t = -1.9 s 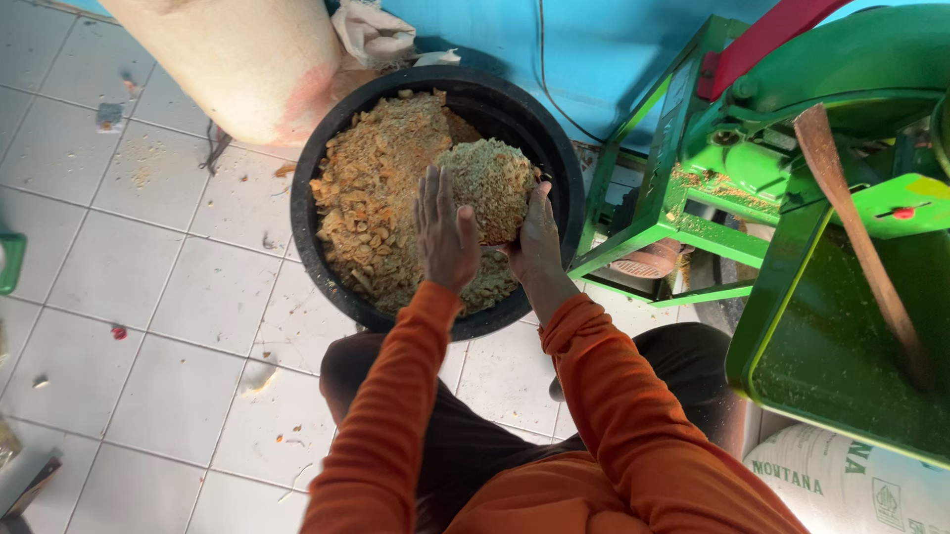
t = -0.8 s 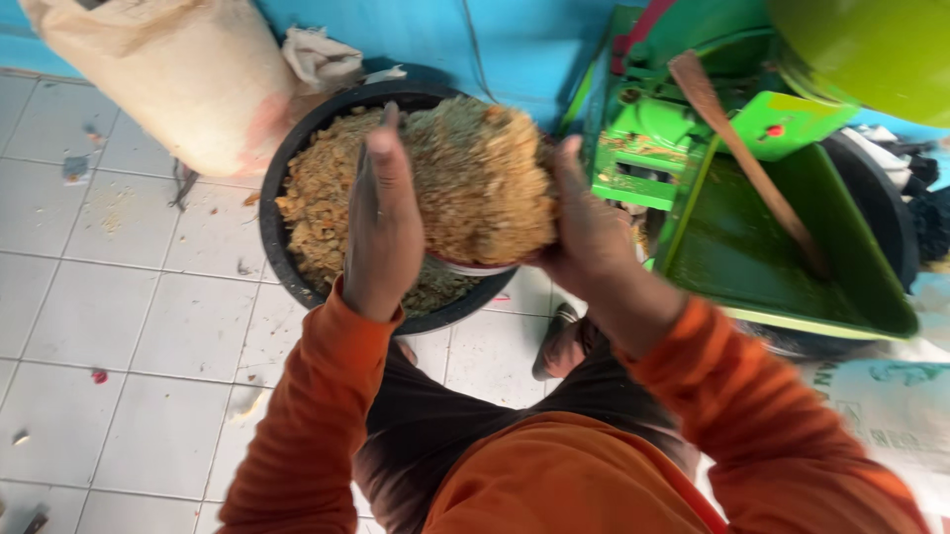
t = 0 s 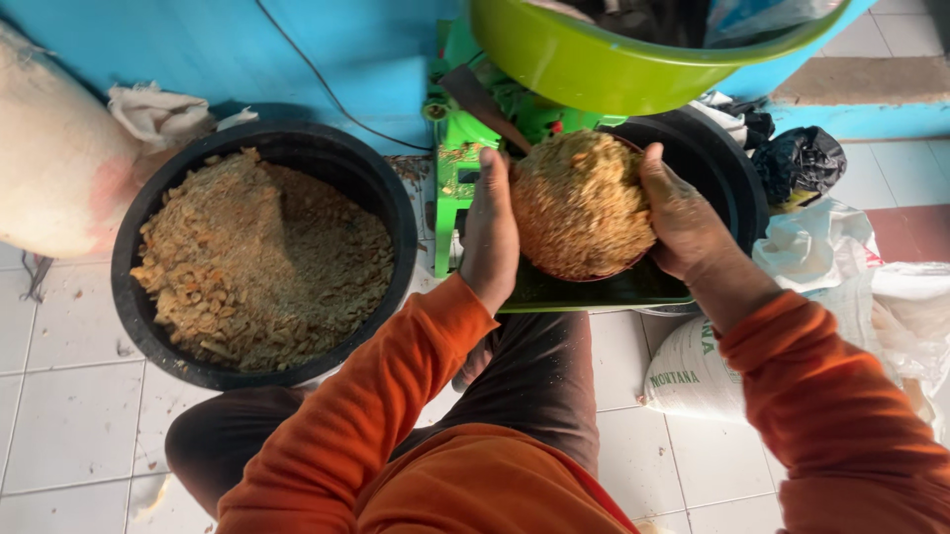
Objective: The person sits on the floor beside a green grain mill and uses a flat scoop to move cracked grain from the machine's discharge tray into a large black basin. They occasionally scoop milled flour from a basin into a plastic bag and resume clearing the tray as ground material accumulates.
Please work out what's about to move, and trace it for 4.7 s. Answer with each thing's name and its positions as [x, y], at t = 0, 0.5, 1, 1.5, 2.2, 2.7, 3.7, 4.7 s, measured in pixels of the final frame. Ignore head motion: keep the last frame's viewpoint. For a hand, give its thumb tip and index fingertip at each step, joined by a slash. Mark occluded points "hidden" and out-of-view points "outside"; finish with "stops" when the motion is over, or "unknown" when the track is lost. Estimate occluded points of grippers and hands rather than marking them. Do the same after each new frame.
black bowl with red interior: [582, 208] [587, 176] [579, 190] [577, 208] [616, 187] [607, 203] [431, 118] [270, 297]
left hand: [479, 157]/[502, 146] [480, 159]/[504, 161] [480, 155]/[547, 174] [488, 159]/[512, 166] [499, 174]/[506, 158] [540, 215]/[521, 142] [381, 168]/[393, 173] [277, 319]/[283, 320]
right hand: [655, 145]/[605, 154] [625, 179]/[625, 136] [576, 252]/[620, 154] [567, 288]/[589, 197] [605, 283]/[668, 193] [606, 310]/[671, 219] [579, 202]/[574, 186] [600, 172]/[599, 160]

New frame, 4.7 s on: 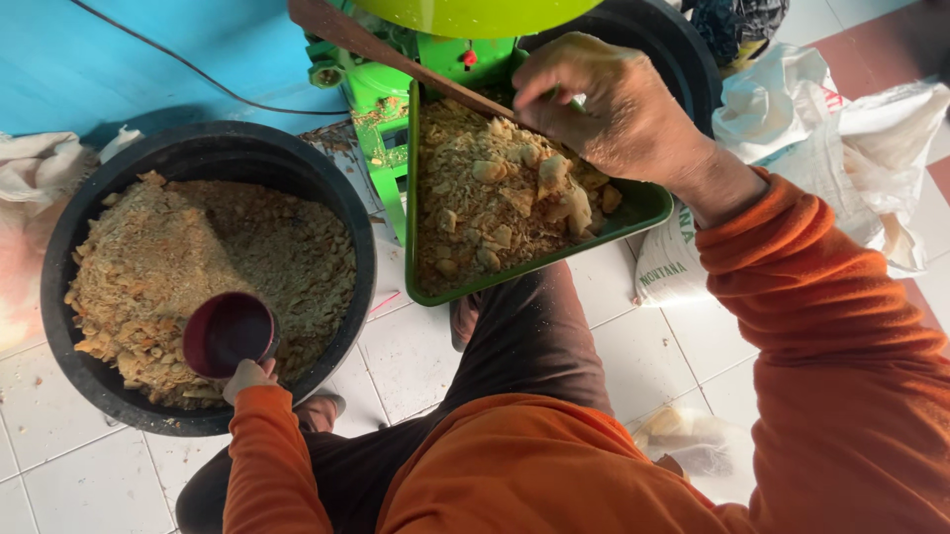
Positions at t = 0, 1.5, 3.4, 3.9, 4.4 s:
black bowl with red interior: [229, 335] [292, 314] hidden hidden hidden
long wooden spatula: [416, 70] [403, 54] [666, 100] [605, 115] [782, 25]
left hand: [245, 355]/[253, 352] [250, 321]/[260, 329] unknown
right hand: [531, 111]/[526, 97] [496, 117]/[503, 115] [663, 150]/[659, 121] [608, 145]/[591, 125] [718, 97]/[748, 73]

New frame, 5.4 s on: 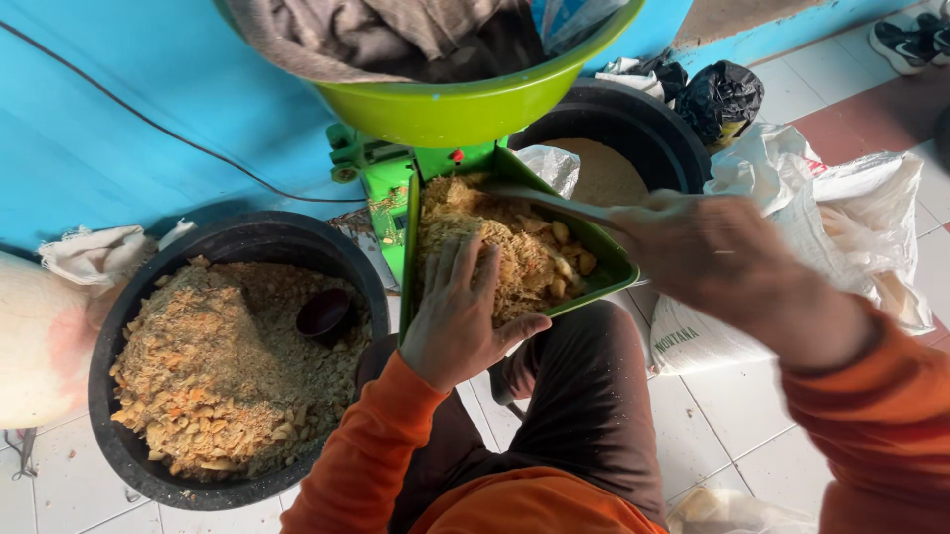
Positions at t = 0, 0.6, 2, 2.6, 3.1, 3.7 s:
long wooden spatula: [564, 206] [550, 218] [521, 228] [529, 214] [593, 239] [563, 225]
left hand: [545, 328]/[487, 246] [431, 210]/[434, 210] [421, 193]/[423, 181] [472, 260]/[470, 247] [471, 186]/[467, 183] [460, 277]/[452, 257]
right hand: [613, 206]/[606, 184] [585, 242]/[593, 237] [555, 252]/[561, 249] [564, 249]/[563, 239] [642, 267]/[649, 255] [604, 262]/[610, 257]

